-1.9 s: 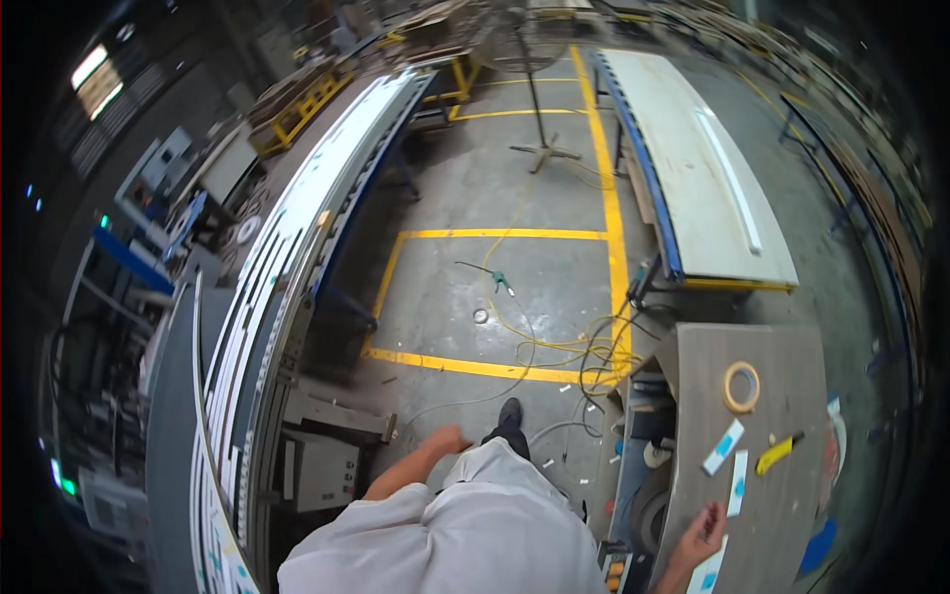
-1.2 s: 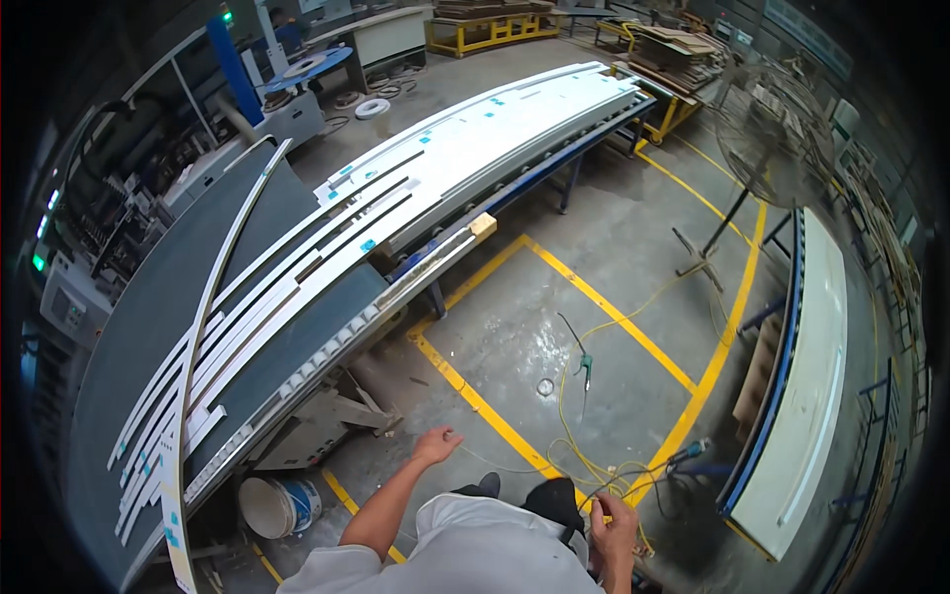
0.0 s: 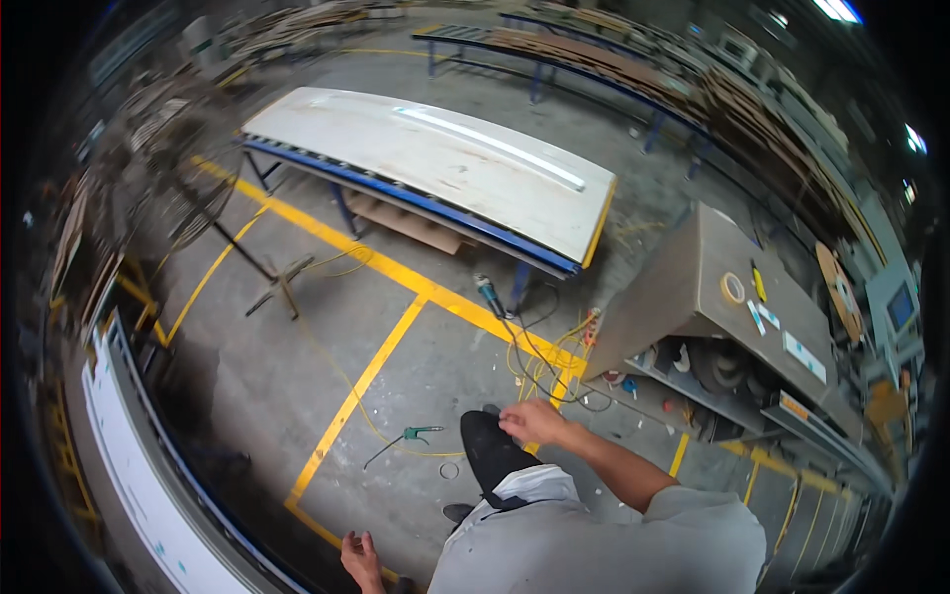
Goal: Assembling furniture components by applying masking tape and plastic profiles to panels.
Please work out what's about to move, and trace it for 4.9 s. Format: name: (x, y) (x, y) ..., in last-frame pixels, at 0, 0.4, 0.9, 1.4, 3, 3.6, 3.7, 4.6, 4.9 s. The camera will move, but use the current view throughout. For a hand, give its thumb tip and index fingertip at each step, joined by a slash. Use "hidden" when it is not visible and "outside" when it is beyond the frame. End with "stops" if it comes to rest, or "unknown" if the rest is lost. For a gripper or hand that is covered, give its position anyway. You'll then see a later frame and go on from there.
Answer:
long white strip: (494, 144) (494, 144) (485, 147) (461, 178) (556, 323) (673, 388) (682, 392) stops
left hand: (368, 534)/(355, 532) (410, 452)/(393, 448) (424, 400)/(409, 405) (449, 280)/(434, 288) (585, 240)/(590, 254) (712, 313)/(708, 324) (712, 322)/(709, 332) (752, 346)/(741, 354) (766, 355)/(757, 344)
right hand: (504, 425)/(504, 418) (559, 257)/(567, 255) (567, 204)/(575, 191) (534, 268)/(544, 249) (612, 391)/(644, 388) (757, 463)/(779, 454) (768, 455)/(787, 444) (794, 403)/(803, 391) (811, 392)/(817, 393)

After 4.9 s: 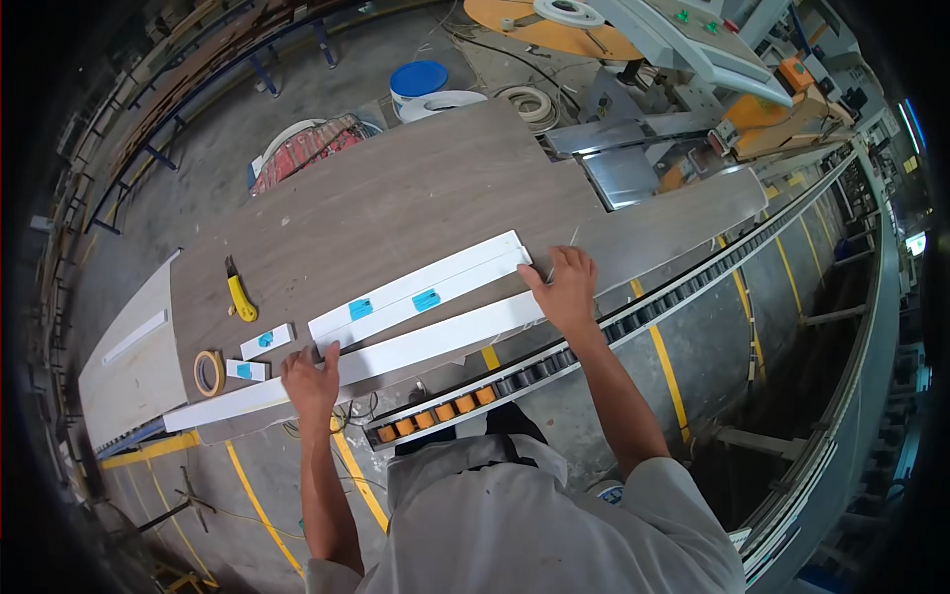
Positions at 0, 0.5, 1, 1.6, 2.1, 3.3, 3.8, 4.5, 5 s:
medium white strip with blue label: (426, 300) (454, 306) (454, 306) (471, 297) (479, 297) (441, 309) stops
medium white strip with blue label: (416, 282) (416, 282) (416, 282) (416, 282) (416, 282) (416, 282) (397, 278) (302, 350) (287, 361)
shortest white piece with blue label: (246, 370) (246, 370) (246, 370) (246, 370) (246, 370) (246, 370) (256, 365) (249, 306) (249, 306)
roll of masking tape: (208, 373) (208, 373) (208, 373) (208, 373) (208, 373) (208, 373) (208, 355) (216, 294) (216, 294)
left hand: (333, 351)/(308, 352) (353, 353)/(333, 347) (356, 353)/(335, 336) (394, 376)/(346, 331) (395, 375)/(353, 326) (275, 365)/(248, 351) (278, 372)/(229, 346) (296, 376)/(271, 329) (301, 411)/(264, 353)
right hand: (527, 269)/(550, 252) (550, 278)/(561, 262) (550, 261)/(549, 264) (574, 263)/(569, 253) (575, 286)/(572, 266) (544, 261)/(547, 236) (468, 265)/(450, 243) (347, 354)/(334, 329) (312, 370)/(302, 348)

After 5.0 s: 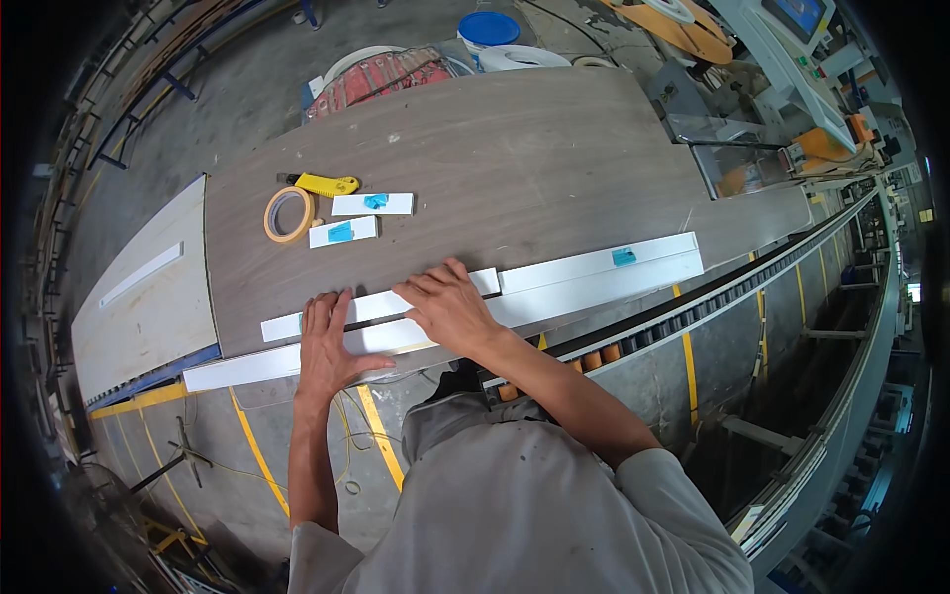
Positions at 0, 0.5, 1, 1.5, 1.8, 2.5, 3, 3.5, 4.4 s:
medium white strip with blue label: (606, 261) (606, 261) (622, 254) (669, 236) (680, 231) (645, 235) (657, 236) (677, 234) (677, 234)
medium white strip with blue label: (380, 304) (392, 307) (411, 303) (497, 282) (516, 273) (519, 274) (499, 281) (497, 285) (449, 299)
shortest white piece with blue label: (343, 232) (343, 232) (343, 232) (343, 232) (343, 232) (343, 232) (343, 232) (343, 232) (276, 275)
left hand: (388, 366)/(347, 294) (408, 356)/(368, 292) (405, 353)/(370, 296) (469, 339)/(440, 277) (483, 333)/(455, 272) (480, 336)/(450, 276) (496, 330)/(463, 275) (517, 323)/(475, 270) (285, 297)/(276, 272)
right hand: (411, 317)/(401, 290) (539, 323)/(548, 257) (537, 323)/(544, 260) (589, 303)/(596, 243) (622, 282)/(639, 226) (720, 230)/(722, 224) (726, 227)/(738, 218) (619, 299)/(621, 234) (428, 237)/(429, 220)

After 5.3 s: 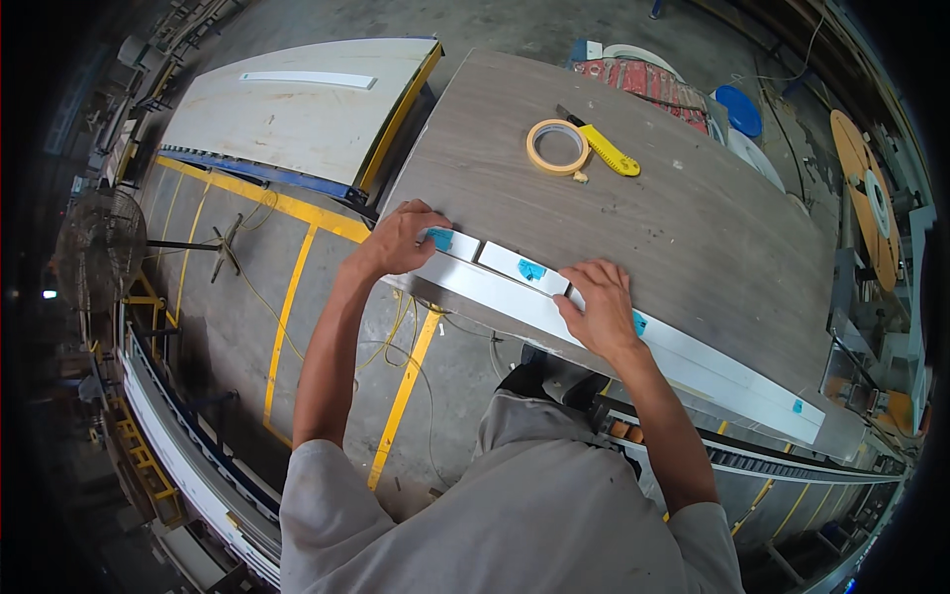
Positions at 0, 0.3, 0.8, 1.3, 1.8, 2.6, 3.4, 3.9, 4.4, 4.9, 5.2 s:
roll of masking tape: (558, 147) (558, 147) (558, 147) (558, 147) (558, 147) (558, 147) (703, 321) (727, 414) (675, 365) (672, 361) (674, 357)
left hand: (428, 243)/(444, 228) (438, 250)/(451, 226) (426, 248)/(419, 218) (431, 255)/(422, 220) (477, 291)/(468, 236) (500, 184)/(501, 161) (690, 343)/(695, 335) (731, 432)/(726, 426) (715, 379)/(698, 372) (709, 376)/(695, 366) (710, 373)/(697, 363)
right hand: (561, 301)/(565, 275) (558, 306)/(567, 272) (555, 321)/(572, 279) (556, 321)/(574, 281) (540, 315)/(556, 273) (661, 329)/(675, 313) (740, 341)/(736, 319) (764, 424)/(762, 424) (807, 423)/(805, 425) stops

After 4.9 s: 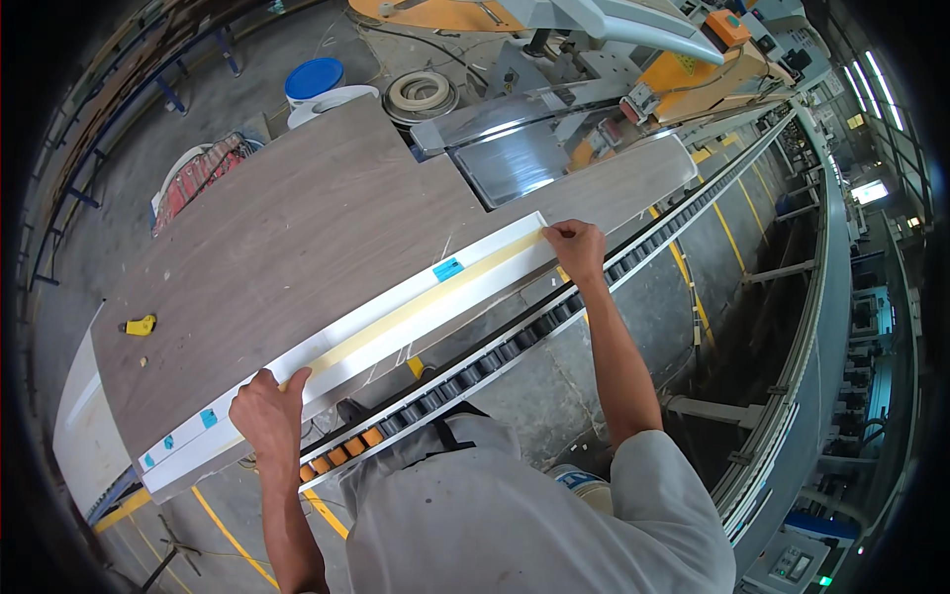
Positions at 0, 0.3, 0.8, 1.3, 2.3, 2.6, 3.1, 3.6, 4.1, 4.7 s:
roll of masking tape: (273, 398) (272, 394) (277, 382) (271, 389) (282, 384) (296, 382) (152, 456) (137, 484) (146, 479) (147, 476)
left hand: (303, 377)/(271, 392) (304, 372)/(272, 387) (305, 366)/(277, 375) (309, 364)/(280, 369) (315, 359)/(287, 364) (312, 356)/(301, 366) (165, 447)/(165, 454) (150, 471)/(141, 483) (156, 466)/(145, 478) (157, 464)/(146, 476)
right hand: (547, 229)/(554, 228) (551, 228)/(557, 227) (551, 229)/(563, 224) (456, 317)/(467, 274) (333, 406)/(336, 341) (347, 404)/(342, 343) (377, 391)/(358, 332) (393, 385)/(359, 332) (209, 467)/(169, 419) (211, 463)/(174, 415)

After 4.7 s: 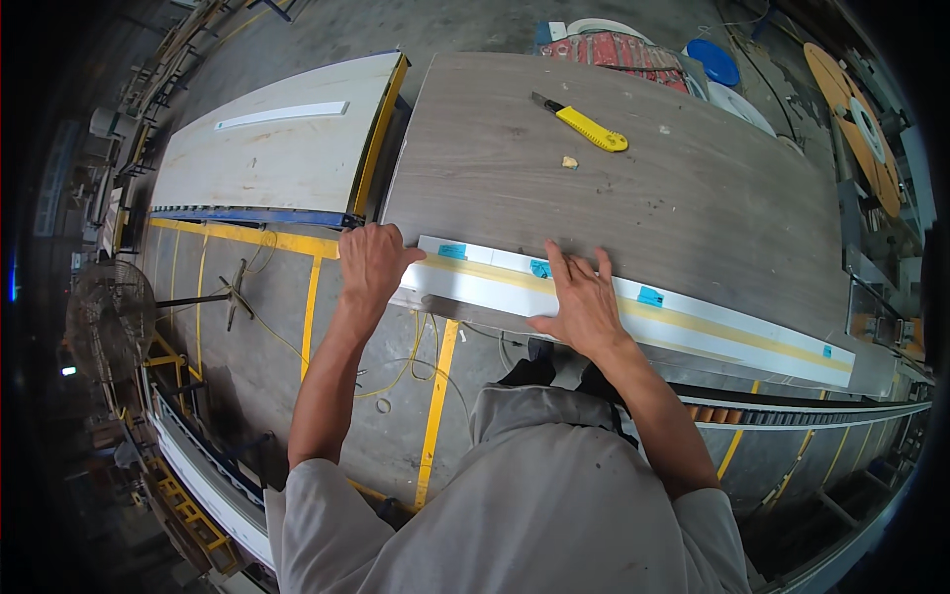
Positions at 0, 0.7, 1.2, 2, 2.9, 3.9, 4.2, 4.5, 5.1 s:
roll of masking tape: (368, 252) (351, 248) (352, 241) (349, 242) (347, 240) (362, 243) (366, 245) stops
left hand: (420, 256)/(386, 255) (395, 254)/(366, 242) (391, 250)/(365, 237) (388, 251)/(362, 238) (388, 250)/(362, 235) (408, 254)/(381, 241) (416, 255)/(388, 243) (414, 256)/(396, 245) (414, 248)/(399, 247)
right hand: (536, 319)/(552, 242) (534, 329)/(570, 257) (748, 371)/(782, 307) (749, 372)/(768, 320) (742, 371)/(769, 329) (613, 376)/(669, 308) (534, 364)/(572, 284) (480, 351)/(503, 269) (420, 331)/(438, 254)

